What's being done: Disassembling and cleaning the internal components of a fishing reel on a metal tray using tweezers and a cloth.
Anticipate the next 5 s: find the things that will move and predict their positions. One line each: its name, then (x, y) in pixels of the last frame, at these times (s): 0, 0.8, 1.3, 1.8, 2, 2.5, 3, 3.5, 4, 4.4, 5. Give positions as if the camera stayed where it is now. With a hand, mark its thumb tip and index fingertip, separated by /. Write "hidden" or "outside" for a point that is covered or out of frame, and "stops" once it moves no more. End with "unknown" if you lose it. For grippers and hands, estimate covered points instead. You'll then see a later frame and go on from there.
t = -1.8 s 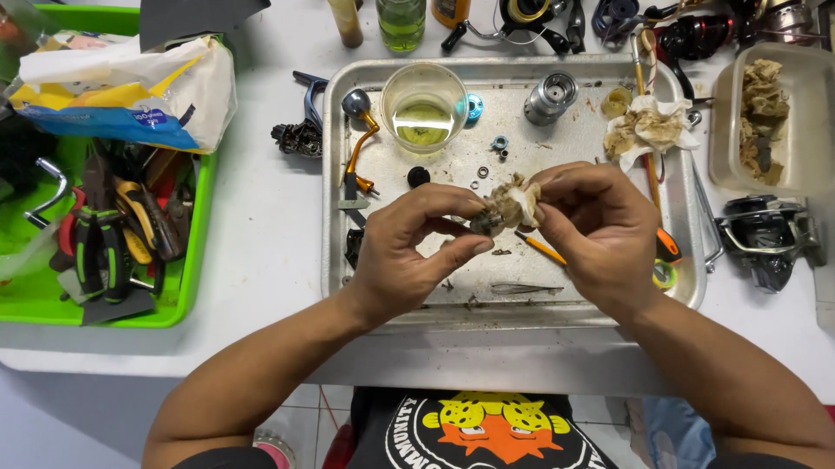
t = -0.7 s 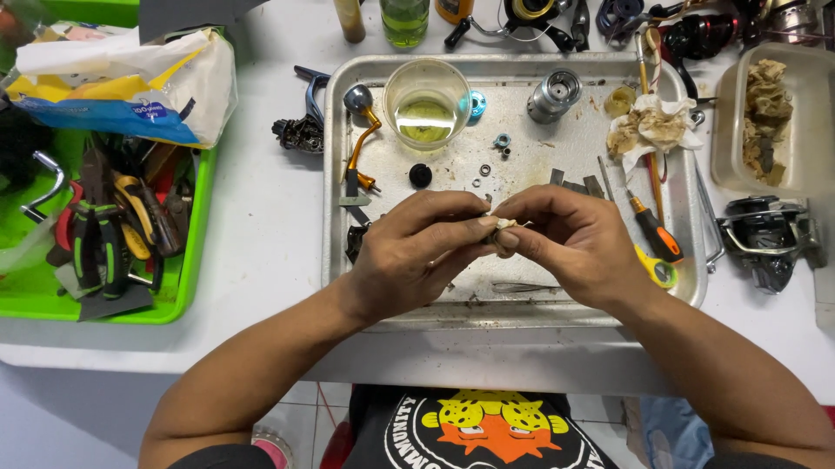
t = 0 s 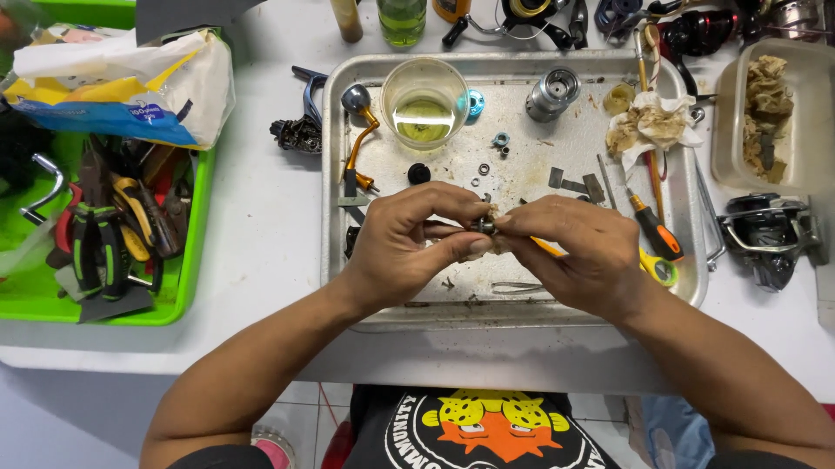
small metal drive gear: (484, 227) (486, 231) (488, 234) (487, 243) (490, 233) (451, 179) (451, 182) (436, 156) (469, 176) (497, 220) (496, 219)
crumpled grease-stained tissue: (498, 232) (487, 264) (499, 231) (493, 281) (504, 257) (531, 200) (550, 182) (562, 168) (555, 184) (531, 215) (512, 216)
left hand: (484, 241)/(482, 210) (486, 249)/(504, 238) (488, 246)/(490, 221) (485, 257)/(500, 249) (487, 242)/(488, 222) (438, 178)/(449, 162) (437, 181)/(444, 167) (437, 169)/(430, 145) (461, 194)/(456, 152) (487, 236)/(486, 200) (482, 230)/(490, 201)
right hand: (497, 230)/(497, 228) (502, 238)/(498, 229) (499, 234)/(495, 230) (501, 251)/(496, 251) (500, 232)/(495, 229) (559, 194)/(564, 183) (581, 174)/(587, 165) (594, 160)/(606, 153) (583, 182)/(594, 167) (531, 227)/(545, 223) (515, 220)/(529, 206)

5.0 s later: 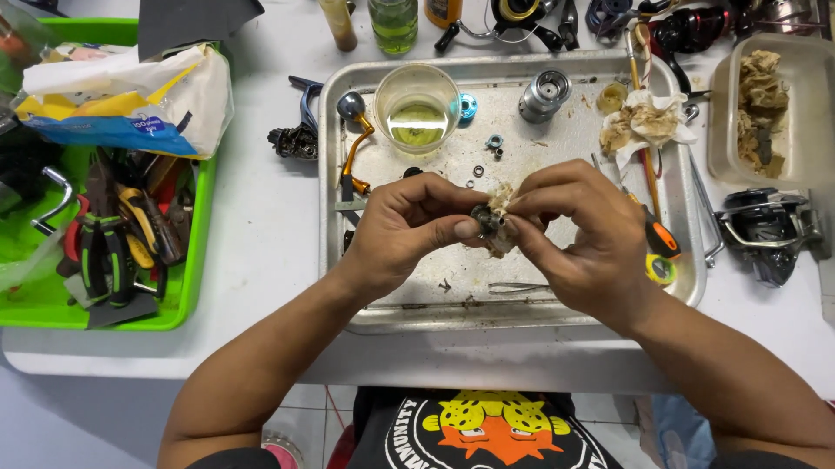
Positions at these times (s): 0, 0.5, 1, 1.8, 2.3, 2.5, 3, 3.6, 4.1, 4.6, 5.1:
small metal drive gear: (487, 219) (485, 214) (487, 224) (492, 237) (492, 236) (479, 226) (497, 243) (485, 224) (483, 221) (498, 235) (504, 234)
crumpled grease-stained tissue: (501, 215) (499, 236) (501, 243) (501, 261) (489, 266) (486, 251) (491, 272) (527, 224) (503, 244) (515, 250) (507, 236)
left hand: (472, 230)/(480, 202) (470, 221)/(477, 190) (484, 246)/(477, 203) (486, 253)/(485, 224) (483, 240)/(489, 224) (483, 243)/(474, 207) (484, 248)/(494, 235) (479, 239)/(488, 200) (473, 229)/(486, 196) (487, 244)/(496, 215) (492, 242)/(498, 211)
right hand: (504, 219)/(518, 205) (498, 221)/(509, 209) (500, 230)/(505, 222) (506, 243)/(502, 232) (500, 227)/(502, 220) (491, 236)/(502, 224) (500, 235)/(503, 229) (544, 197)/(556, 187) (503, 214)/(505, 213) (510, 220)/(516, 219) (512, 231)/(511, 212)

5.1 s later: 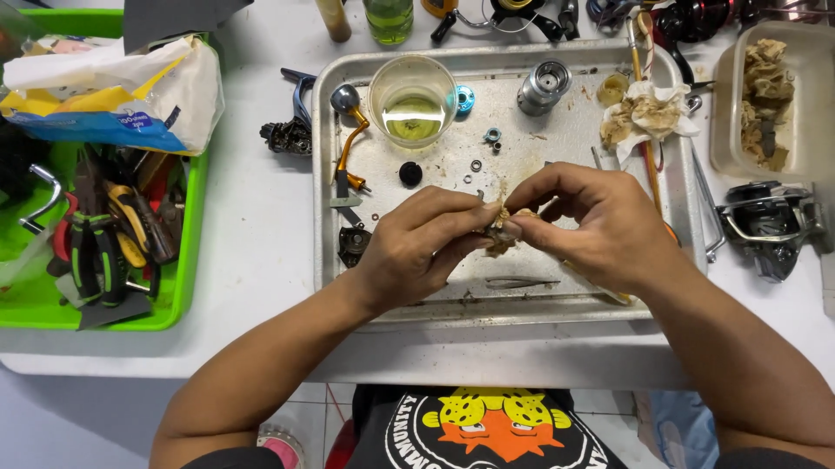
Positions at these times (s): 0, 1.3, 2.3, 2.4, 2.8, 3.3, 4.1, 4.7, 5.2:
small metal drive gear: (501, 231) (482, 225) (479, 225) (478, 229) (477, 203) (477, 210) stops
crumpled grease-stained tissue: (505, 232) (493, 200) (491, 213) (490, 222) (507, 208) (510, 183) (518, 221) (509, 229) (496, 211)
left hand: (489, 239)/(495, 207) (487, 243)/(483, 210) (483, 238)/(483, 213) (485, 239)/(484, 217) (470, 221)/(477, 184) (462, 222)/(478, 191) (456, 217)/(479, 193) (463, 220)/(470, 194) (467, 217)/(470, 192)
right hand: (509, 227)/(509, 208) (492, 228)/(496, 219) (492, 228)/(495, 226) (491, 230)/(499, 229) (528, 181)/(528, 176) (508, 210)/(519, 196) (525, 210)/(528, 197) (486, 228)/(489, 213) (489, 219)/(482, 224)

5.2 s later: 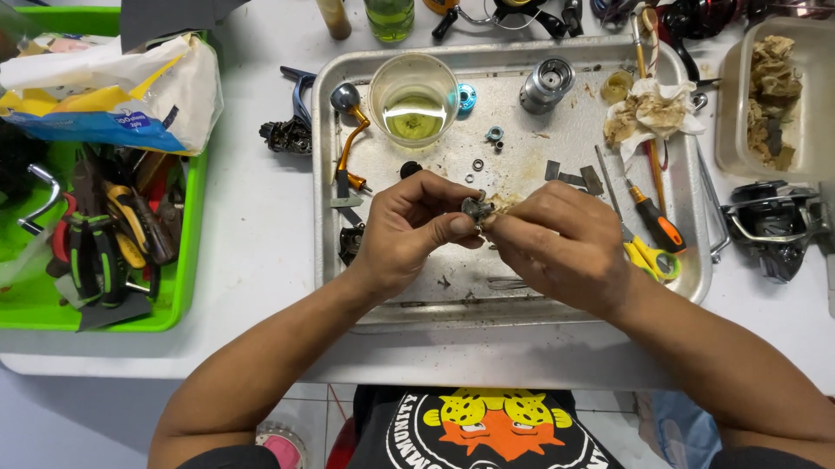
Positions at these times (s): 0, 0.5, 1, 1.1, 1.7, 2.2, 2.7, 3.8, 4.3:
small metal drive gear: (476, 211) (479, 219) (484, 225) (483, 222) (484, 219) (491, 240) (482, 227) (486, 234) (479, 229)
crumpled grease-stained tissue: (500, 212) (502, 236) (503, 221) (508, 220) (504, 232) (514, 249) (507, 242) (513, 216) (499, 196)
left hand: (470, 217)/(472, 192) (469, 228)/(472, 200) (474, 234)/(478, 201) (476, 234)/(480, 202) (477, 234)/(482, 200) (478, 246)/(485, 221) (471, 236)/(483, 209) (477, 244)/(487, 216) (466, 231)/(485, 212)
right hand: (492, 220)/(486, 226) (496, 228)/(495, 224) (501, 230)/(503, 217) (499, 233)/(505, 205) (494, 224)/(500, 221) (504, 238)/(505, 235) (501, 240)/(500, 220) (511, 231)/(521, 218) (499, 226)/(502, 226)

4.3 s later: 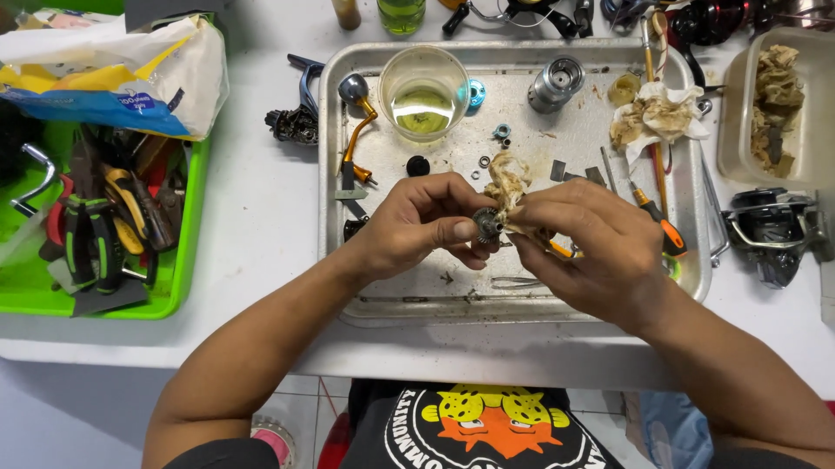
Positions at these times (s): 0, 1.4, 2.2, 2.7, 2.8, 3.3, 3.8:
small metal drive gear: (488, 225) (497, 238) (495, 234) (496, 233) (496, 236) (501, 251) (499, 241)
crumpled grease-stained tissue: (511, 193) (520, 222) (508, 223) (550, 201) (529, 227) (530, 238) (536, 234)
left hand: (475, 227)/(494, 209) (483, 249)/(492, 228) (483, 240)/(490, 226) (483, 237)/(500, 224) (483, 240)/(499, 225) (487, 253)/(499, 238) (484, 241)/(501, 235)
right hand: (509, 222)/(513, 223) (509, 230)/(522, 220) (509, 217)/(521, 206) (536, 201)/(547, 185) (521, 214)/(522, 200) (504, 239)/(504, 227) (511, 229)/(511, 223)

